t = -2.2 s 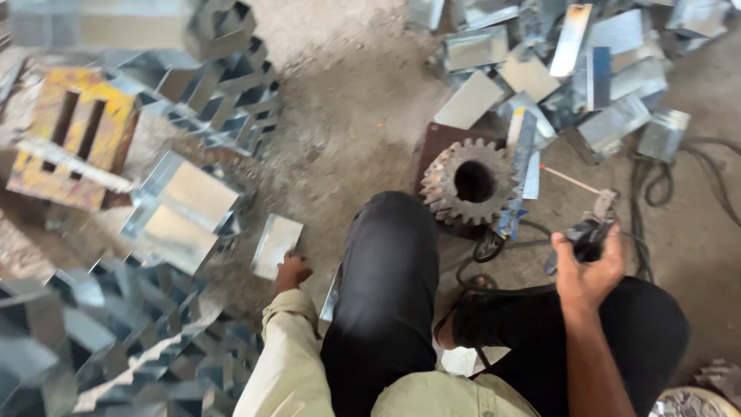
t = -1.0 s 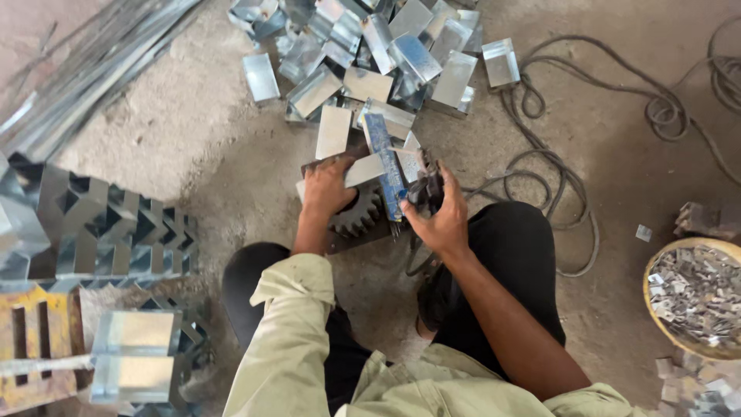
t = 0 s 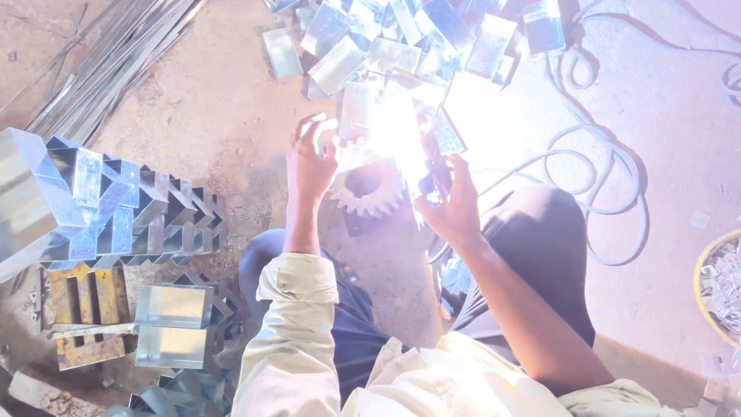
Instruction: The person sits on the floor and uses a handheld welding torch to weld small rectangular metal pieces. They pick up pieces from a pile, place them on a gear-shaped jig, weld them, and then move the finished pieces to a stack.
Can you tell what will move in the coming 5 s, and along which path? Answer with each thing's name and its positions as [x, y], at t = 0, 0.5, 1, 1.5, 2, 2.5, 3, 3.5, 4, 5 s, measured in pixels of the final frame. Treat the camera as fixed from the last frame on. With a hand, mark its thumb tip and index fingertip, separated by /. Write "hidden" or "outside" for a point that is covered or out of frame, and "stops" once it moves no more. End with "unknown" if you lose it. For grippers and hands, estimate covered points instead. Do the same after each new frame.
folded sheet metal box: [359, 155] [359, 155] [359, 155] [359, 155] [362, 155] [347, 147] [348, 146] [346, 145] [347, 146] [346, 156]
left hand: [334, 140]/[331, 124] [328, 139]/[332, 127] [331, 139]/[330, 121] [346, 153]/[336, 121] [360, 168]/[351, 146] [349, 150]/[338, 141] [349, 150]/[342, 155] [329, 145]/[323, 155] [329, 149]/[324, 153] [355, 182]/[356, 173]
right hand: [417, 191]/[446, 155] [420, 191]/[450, 156] [424, 191]/[448, 156] [426, 186]/[460, 154] [421, 183]/[461, 151] [415, 190]/[450, 153] [414, 196]/[438, 154] [416, 194]/[440, 155] [418, 189]/[447, 151] [418, 188]/[449, 149]

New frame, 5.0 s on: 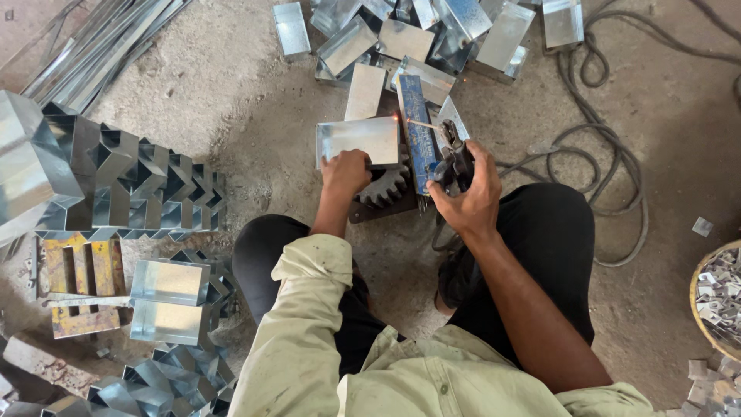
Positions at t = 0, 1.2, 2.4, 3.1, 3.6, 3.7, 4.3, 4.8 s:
welding electrode holder: [456, 162] [449, 161] [458, 164] [442, 167] [443, 161] [442, 160] [446, 169] [458, 162]
folded sheet metal box: [358, 142] [372, 137] [367, 146] [354, 128] [353, 128] [350, 130] [335, 139] [323, 146]
left hand: [365, 170]/[366, 161] [350, 132]/[349, 109] [371, 158]/[357, 132] [350, 134]/[347, 134] [353, 135]/[349, 132] [353, 134]/[350, 131] [351, 134]/[350, 136] [317, 137]/[309, 138]
right hand: [432, 181]/[468, 142] [426, 181]/[460, 141] [429, 177]/[467, 144] [422, 183]/[450, 141] [424, 180]/[451, 141] [423, 180]/[451, 141] [427, 176]/[453, 140] [430, 175]/[466, 141]

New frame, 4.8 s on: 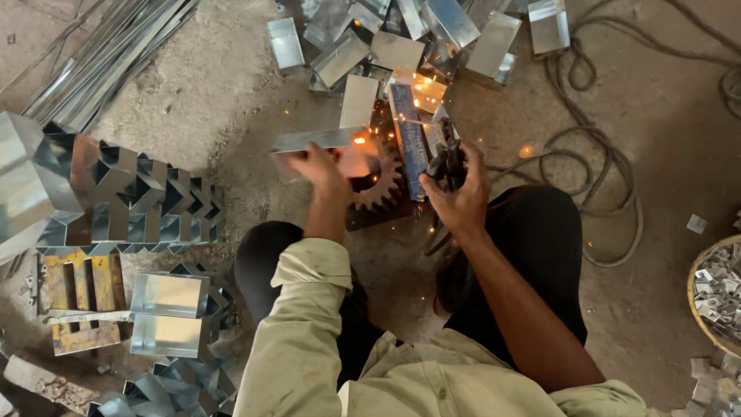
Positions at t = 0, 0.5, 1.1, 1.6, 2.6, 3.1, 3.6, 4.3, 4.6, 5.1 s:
welding electrode holder: [449, 162] [443, 171] [425, 166] [421, 168] [433, 181] [429, 183] [430, 184] [435, 183] [436, 179] [444, 179]
folded sheet metal box: [318, 151] [326, 20] hidden hidden hidden hidden hidden hidden hidden hidden
folded sheet metal box: [167, 334] [167, 334] [167, 334] [180, 340] [302, 133] [352, 163] [348, 168] stops
left hand: [313, 142]/[305, 143] [389, 160]/[397, 123] [223, 306]/[202, 302] [219, 337]/[213, 337] [294, 153]/[285, 130] [326, 161]/[331, 149] [327, 163]/[327, 151] [321, 138]/[317, 134] [325, 137]/[322, 130] [303, 135]/[291, 120]
right hand: [423, 176]/[457, 142] [423, 186]/[454, 152] [411, 187]/[431, 158] [401, 187]/[422, 152] [408, 194]/[439, 162] [406, 199]/[438, 163] [407, 200]/[435, 165] [413, 197]/[442, 163] [415, 197]/[440, 161] [419, 191]/[452, 160]

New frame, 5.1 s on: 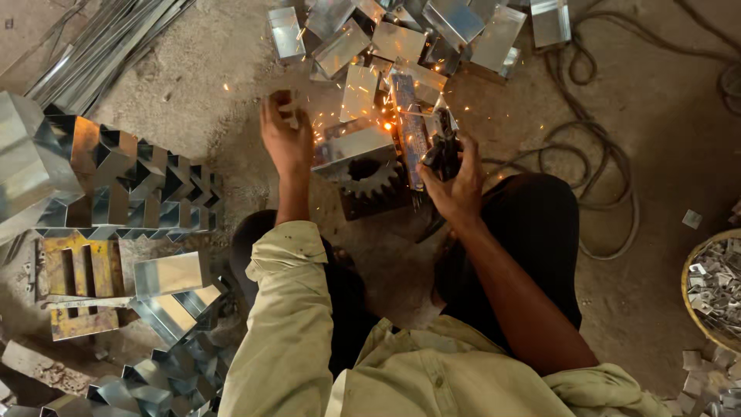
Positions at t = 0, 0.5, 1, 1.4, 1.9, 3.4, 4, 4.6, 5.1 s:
welding electrode holder: [445, 153] [442, 154] [426, 156] [424, 155] [423, 153] [431, 155] [430, 158] [435, 155] [447, 156]
folded sheet metal box: [353, 147] [343, 116] [341, 128] [339, 127] [341, 135] [347, 152] [355, 149] stops
left hand: [305, 111]/[293, 95] [352, 129]/[337, 122] [342, 130]/[342, 130] [340, 129]/[346, 130] [328, 132]/[339, 124] [361, 139]/[367, 124] [326, 119]/[332, 101] [325, 110]/[328, 94] [331, 116]/[326, 96]
right hand: [420, 165]/[453, 133] [418, 167]/[451, 132] [408, 177]/[435, 134] [408, 178]/[433, 137] [408, 177]/[431, 137] [409, 173]/[438, 135] [411, 176]/[438, 137] [417, 177]/[439, 139] [426, 170]/[456, 136]

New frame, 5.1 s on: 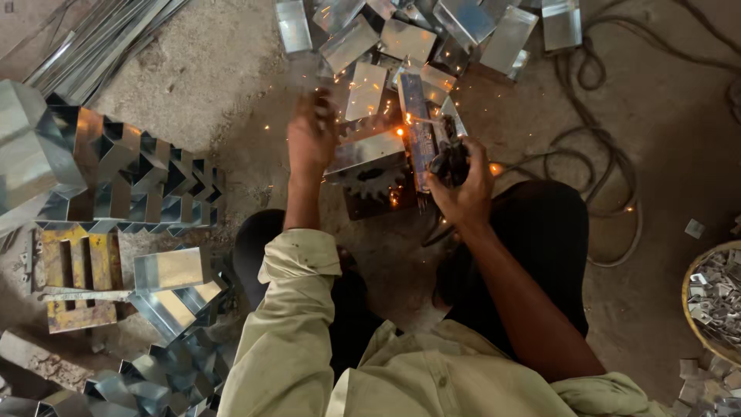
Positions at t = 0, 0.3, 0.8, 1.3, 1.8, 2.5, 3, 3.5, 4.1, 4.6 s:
welding electrode holder: [450, 160] [445, 158] [445, 147] [439, 154] [440, 156] [448, 158] [459, 152] [459, 158] [447, 158] [435, 154]
folded sheet metal box: [365, 154] [369, 147] [353, 121] [355, 129] [359, 126] [359, 129] [359, 131] [279, 103] hidden hidden
left hand: [333, 116]/[329, 95] [363, 165]/[355, 136] [350, 123]/[340, 114] [353, 132]/[352, 138] [318, 117]/[319, 124] [316, 123]/[321, 127] [347, 136]/[353, 142] [304, 98]/[289, 86] [236, 179]/[214, 160] [222, 281]/[203, 274]
right hand: [429, 173]/[459, 140] [424, 173]/[458, 138] [423, 166]/[461, 130] [420, 173]/[447, 134] [424, 173]/[450, 135] [432, 171]/[458, 133] [433, 163]/[469, 130] [436, 170]/[473, 137] [429, 173]/[459, 147] [414, 169]/[441, 137]

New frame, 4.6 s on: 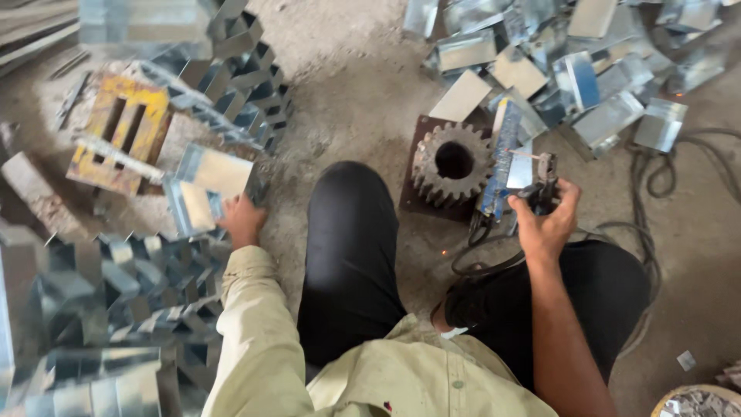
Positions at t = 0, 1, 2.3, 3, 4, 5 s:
welding electrode holder: [541, 192] [540, 199] [533, 193] [532, 195] [571, 199] [553, 183]
folded sheet metal box: [217, 173] [295, 134] [463, 154] [463, 154] [463, 154] [446, 125]
left hand: [259, 208]/[246, 194] [283, 130]/[287, 123] [448, 94]/[450, 92] [452, 95]/[453, 92] [447, 93]/[448, 81] [440, 132]/[434, 124]
right hand: [513, 196]/[555, 180] [515, 203]/[559, 189] [505, 200]/[548, 182] [504, 200]/[548, 181] [558, 193]/[577, 187] [522, 197]/[574, 170]

